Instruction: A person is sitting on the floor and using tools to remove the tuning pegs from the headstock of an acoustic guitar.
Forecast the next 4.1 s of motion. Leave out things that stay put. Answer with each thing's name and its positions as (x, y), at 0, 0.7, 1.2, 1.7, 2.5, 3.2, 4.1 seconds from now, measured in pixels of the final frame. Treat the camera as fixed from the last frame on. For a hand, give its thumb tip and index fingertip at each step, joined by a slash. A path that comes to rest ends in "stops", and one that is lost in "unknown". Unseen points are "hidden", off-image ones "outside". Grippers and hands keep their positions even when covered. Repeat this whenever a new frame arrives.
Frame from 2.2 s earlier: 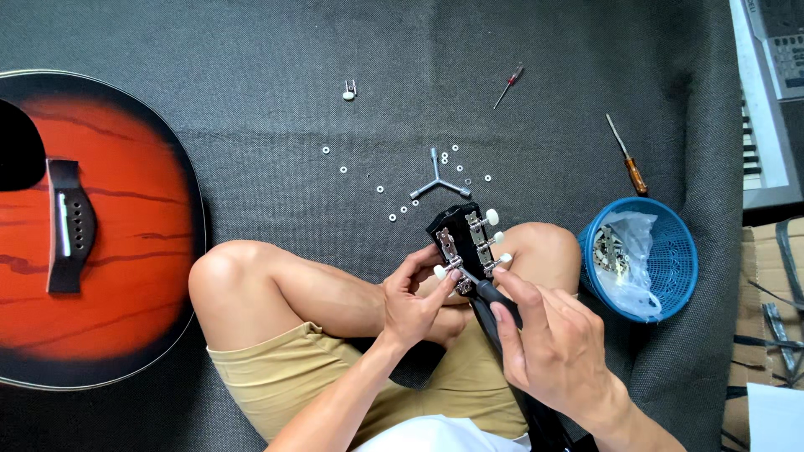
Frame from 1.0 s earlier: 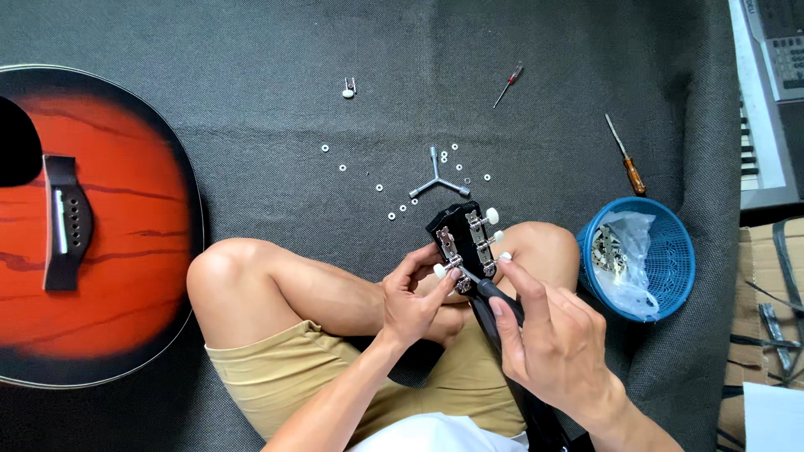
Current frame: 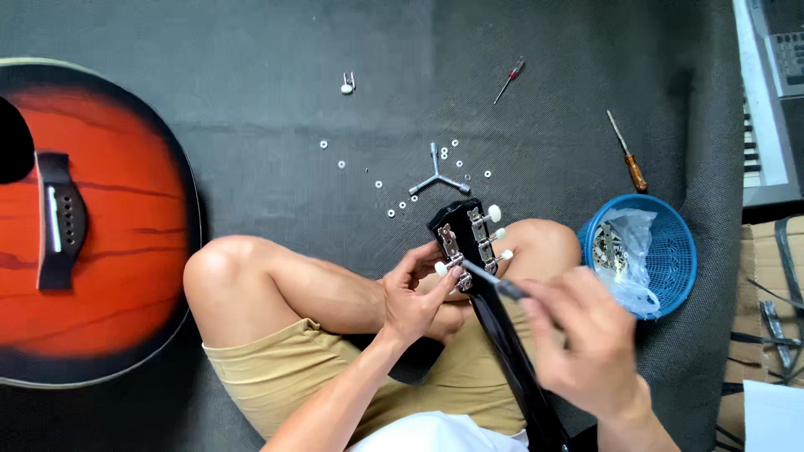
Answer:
black-handled screwdriver: (507, 289) (490, 300) (458, 293) (461, 292) (475, 309) (517, 175) (354, 58)
black guitar neck with headstock: (482, 289) (482, 282) (476, 257) (474, 252) (485, 284) stops
small metal string post with gear: hidden hidden hidden hidden (449, 284) (346, 170) (341, 60)
left hand: (459, 273)/(440, 243) (458, 271)/(440, 245) (453, 278)/(438, 246) (433, 259)/(437, 246) (447, 295)/(446, 280) (350, 176)/(343, 160) (341, 65)/(332, 64)
right hand: (516, 304)/(513, 293) (480, 283)/(483, 278) (459, 273)/(457, 274) (460, 274)/(461, 277) (460, 299)/(467, 293) (502, 166)/(505, 166) (355, 66)/(361, 59)

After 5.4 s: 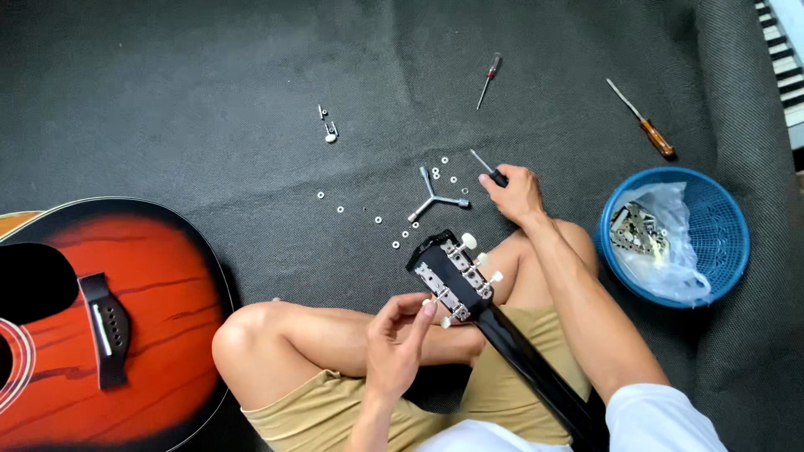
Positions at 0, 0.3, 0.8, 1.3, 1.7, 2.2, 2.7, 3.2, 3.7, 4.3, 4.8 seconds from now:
black-handled screwdriver: (491, 171) (489, 172) (488, 173) (489, 163) (487, 167) (485, 167) (486, 173) (516, 197) (517, 311) (492, 336) (491, 333)
black guitar neck with headstock: (486, 314) (486, 314) (486, 314) (486, 314) (486, 314) (486, 314) (486, 314) (484, 316) (475, 302) (479, 299) (478, 296)
tuning peg with white knob: (433, 300) (434, 300) (390, 285) (321, 136) (329, 113) stops
left hand: (431, 308)/(429, 299) (430, 299)/(430, 314) (385, 289)/(383, 279) (322, 138)/(320, 145) (329, 117)/(323, 117) (316, 120)/(315, 129) (402, 265)/(428, 260) (474, 315)/(465, 305) (455, 313)/(451, 306) (438, 294)/(442, 288) (438, 294)/(440, 288)
right hand: (482, 175)/(502, 191) (482, 176)/(498, 190) (479, 177)/(497, 191) (483, 170)/(496, 182) (483, 172)/(497, 181) (480, 171)/(487, 176) (483, 178)/(488, 166) (513, 197)/(518, 187) (514, 306)/(518, 289) (484, 334)/(489, 333) (484, 333)/(488, 330)

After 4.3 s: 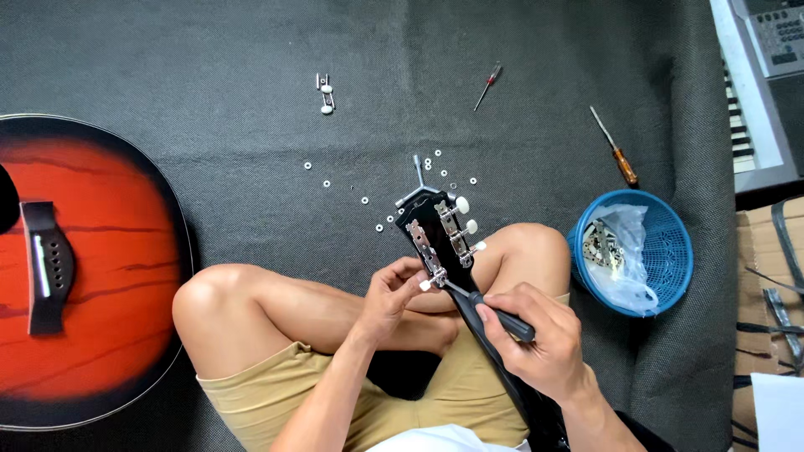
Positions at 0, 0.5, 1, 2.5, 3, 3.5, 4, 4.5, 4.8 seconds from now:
black-handled screwdriver: (490, 310) (488, 308) (475, 311) (452, 292) (449, 290) (437, 285) (477, 309) (468, 313) (462, 310)
left hand: (423, 275)/(428, 270) (424, 275)/(425, 270) (425, 276)/(427, 273) (442, 284)/(443, 277) (439, 282)/(439, 287) (440, 286)/(438, 291) (443, 288)/(438, 274) stops
right hand: (483, 308)/(487, 307) (481, 308)/(485, 305) (466, 318)/(480, 306) (533, 296)/(496, 337) (513, 298)/(495, 340) (460, 316)/(478, 336) (490, 294)/(501, 314) (466, 314)/(475, 312) (464, 313)/(474, 312)

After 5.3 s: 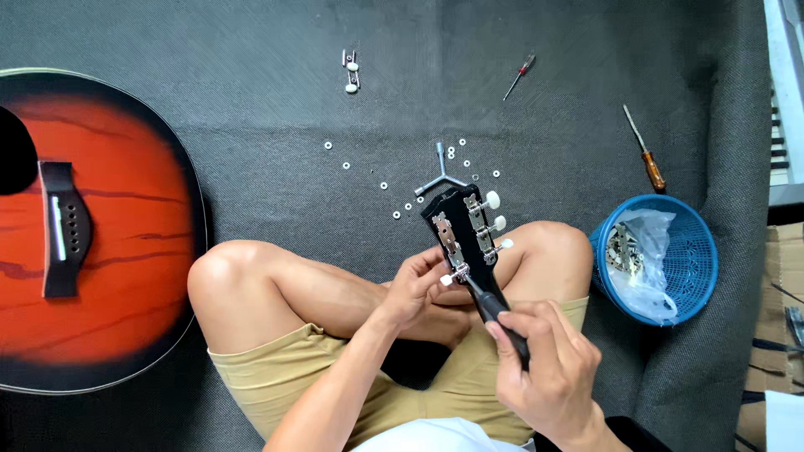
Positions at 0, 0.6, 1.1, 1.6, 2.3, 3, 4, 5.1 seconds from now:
right hand: (493, 324)/(504, 324) (490, 320)/(508, 311) (488, 323)/(507, 309) (498, 313)/(512, 312) (499, 309)/(499, 294) (496, 319)/(497, 290) (490, 318)/(503, 294) (499, 314)/(504, 288)

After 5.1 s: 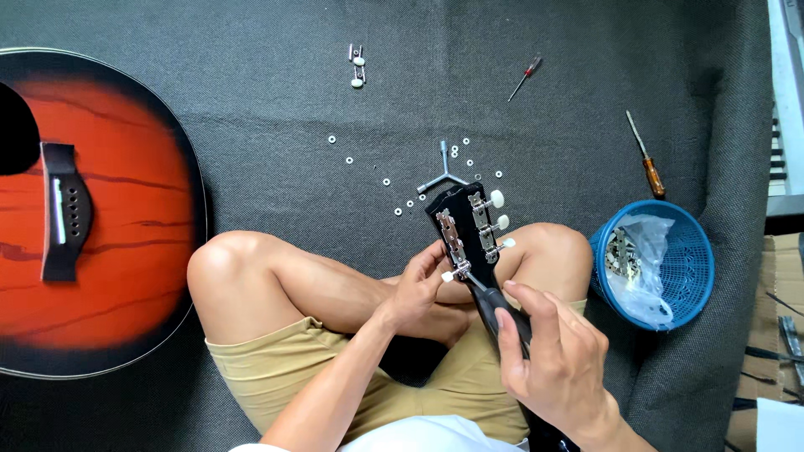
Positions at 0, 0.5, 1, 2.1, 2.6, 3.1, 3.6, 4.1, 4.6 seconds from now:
left hand: (453, 257)/(468, 250) (454, 256)/(468, 244) (451, 259)/(455, 261) (451, 262)/(455, 261) (451, 261)/(456, 258) (451, 261)/(454, 256) (452, 260)/(458, 258) (452, 260)/(454, 261) (453, 260)/(451, 257)
right hand: (503, 311)/(509, 286) (504, 313)/(510, 289) (502, 312)/(514, 303) (502, 314)/(511, 306) (498, 314)/(512, 302) (509, 308)/(511, 305) (511, 309)/(510, 298) (510, 311)/(516, 297) (509, 308)/(513, 305)

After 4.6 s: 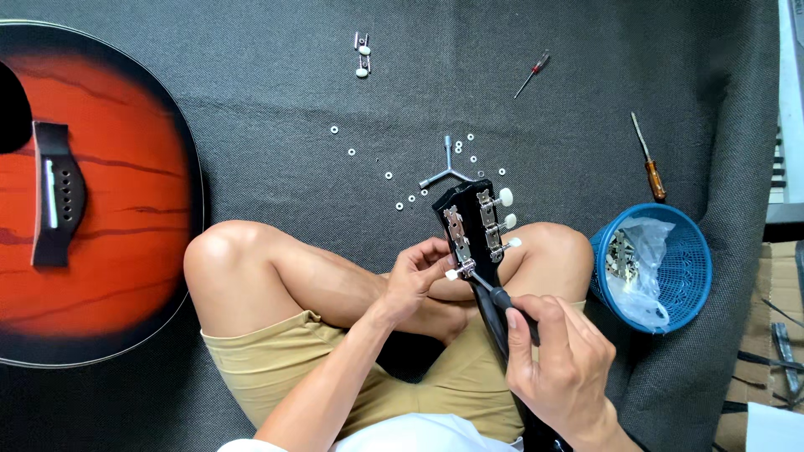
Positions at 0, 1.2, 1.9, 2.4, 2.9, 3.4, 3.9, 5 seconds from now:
left hand: (455, 258)/(453, 255) (468, 282)/(462, 262) stops
right hand: (515, 310)/(519, 306) (508, 321)/(504, 303) (511, 313)/(513, 297) (506, 316)/(516, 293) (516, 311)/(521, 287) (515, 310)/(522, 286) (520, 307)/(529, 281) (510, 315)/(529, 282)

